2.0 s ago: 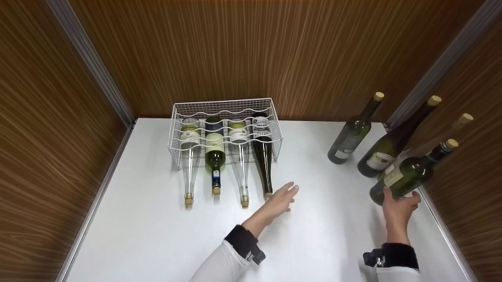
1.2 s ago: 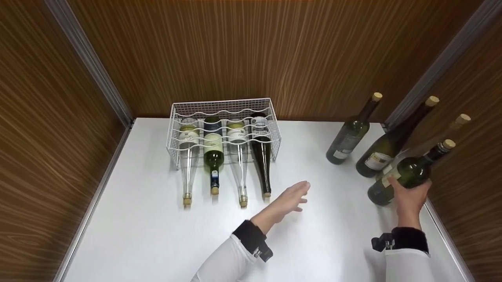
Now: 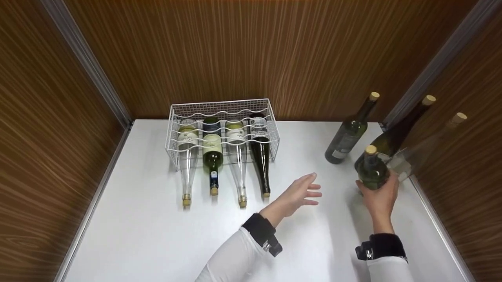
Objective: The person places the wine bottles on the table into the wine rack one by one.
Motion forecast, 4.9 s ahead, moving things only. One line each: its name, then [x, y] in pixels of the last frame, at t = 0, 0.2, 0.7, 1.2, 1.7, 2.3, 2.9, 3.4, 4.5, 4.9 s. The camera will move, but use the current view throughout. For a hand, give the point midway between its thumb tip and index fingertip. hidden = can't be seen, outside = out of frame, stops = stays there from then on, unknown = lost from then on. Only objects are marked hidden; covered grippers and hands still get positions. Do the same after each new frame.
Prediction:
green wine bottle with cream and grey label: [372, 170] [360, 175] [343, 188] [336, 195] [336, 193] [323, 179] [305, 167] [294, 156] [237, 136] [217, 136]
left hand: [319, 173] [317, 171] [309, 174] [315, 201] [315, 207] [307, 200] [294, 192] [283, 185] [235, 171] [218, 169]
right hand: [376, 173] [365, 177] [345, 187] [338, 194] [341, 194] [343, 184] [332, 176] [318, 168] [274, 165] [264, 165]

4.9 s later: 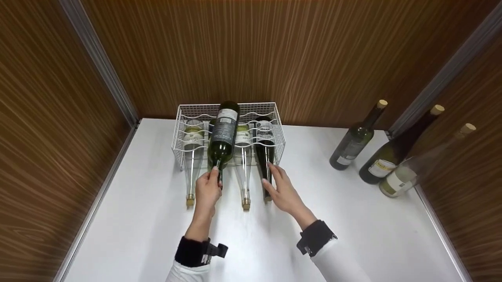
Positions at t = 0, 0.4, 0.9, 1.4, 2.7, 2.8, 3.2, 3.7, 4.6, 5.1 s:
green wine bottle with cream and grey label: [224, 137] [204, 136] [190, 137] stops
left hand: [223, 170] [207, 169] [194, 168] [191, 165] [189, 161] [190, 161] [191, 161] [191, 159] [189, 159] [183, 166]
right hand: [269, 168] [263, 170] [248, 173] [241, 175] unknown

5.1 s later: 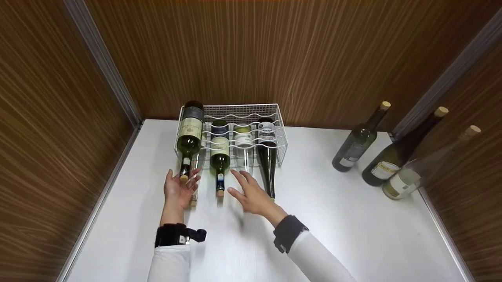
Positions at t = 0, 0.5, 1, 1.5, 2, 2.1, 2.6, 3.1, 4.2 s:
left hand: [185, 167] [206, 173] [228, 170] [252, 171] [267, 173] [269, 173] [281, 175] [288, 174] [297, 171]
right hand: [234, 177] [249, 176] [270, 172] [298, 172] [323, 167] [329, 165] [356, 161] [371, 147] [374, 124]

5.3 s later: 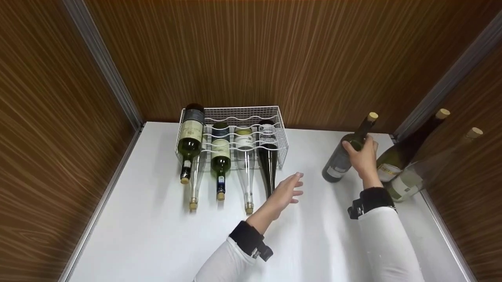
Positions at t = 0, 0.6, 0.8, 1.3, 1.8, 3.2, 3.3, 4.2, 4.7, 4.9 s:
green wine bottle with cream and grey label: [347, 152] [339, 160] [334, 163] [319, 175] [316, 185] [315, 191] [315, 191] [307, 172] [292, 156] [283, 150]
left hand: [305, 172] [310, 166] [311, 165] [307, 168] [307, 190] [307, 216] [307, 216] [303, 200] [290, 187] [283, 182]
right hand: [359, 135] [344, 150] [338, 156] [323, 172] [315, 189] [326, 191] [327, 191] [324, 183] [312, 175] [306, 173]

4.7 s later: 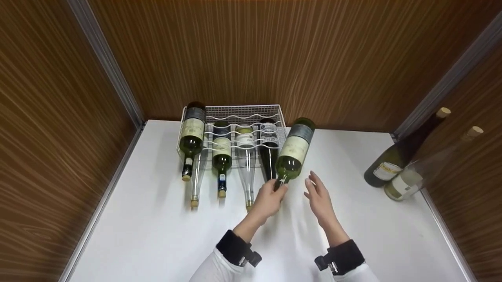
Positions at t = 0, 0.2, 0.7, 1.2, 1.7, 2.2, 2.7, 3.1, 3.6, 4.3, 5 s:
green wine bottle with cream and grey label: [293, 154] [284, 148] [258, 141] [234, 138] [219, 136] stops
left hand: [291, 185] [284, 180] [263, 173] [243, 167] [229, 163] [225, 159] [227, 158] [228, 157] [227, 156] [221, 152] [234, 160]
right hand: [313, 173] [307, 171] [289, 165] [273, 162] [263, 160] [258, 162] [251, 162] [251, 163] [251, 163] [261, 164] [280, 168]

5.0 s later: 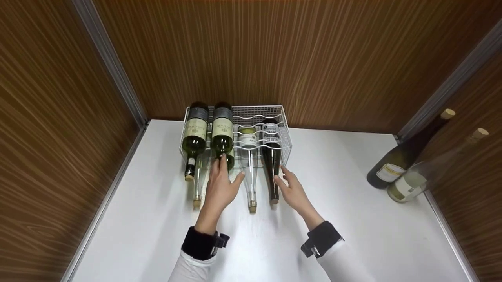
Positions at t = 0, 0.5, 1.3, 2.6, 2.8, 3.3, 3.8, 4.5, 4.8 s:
tall dark tapered wine bottle with white and yellow label: [403, 157] [403, 157] [403, 157] [403, 157] [403, 157] [403, 156] [400, 157] [396, 159] [392, 162]
left hand: [238, 160] [260, 166] [286, 181] [305, 182] [306, 181] [313, 180] [325, 179] stops
right hand: [283, 169] [300, 170] [339, 172] [417, 153] [424, 149] [427, 142] [417, 141] [412, 144] [404, 147]

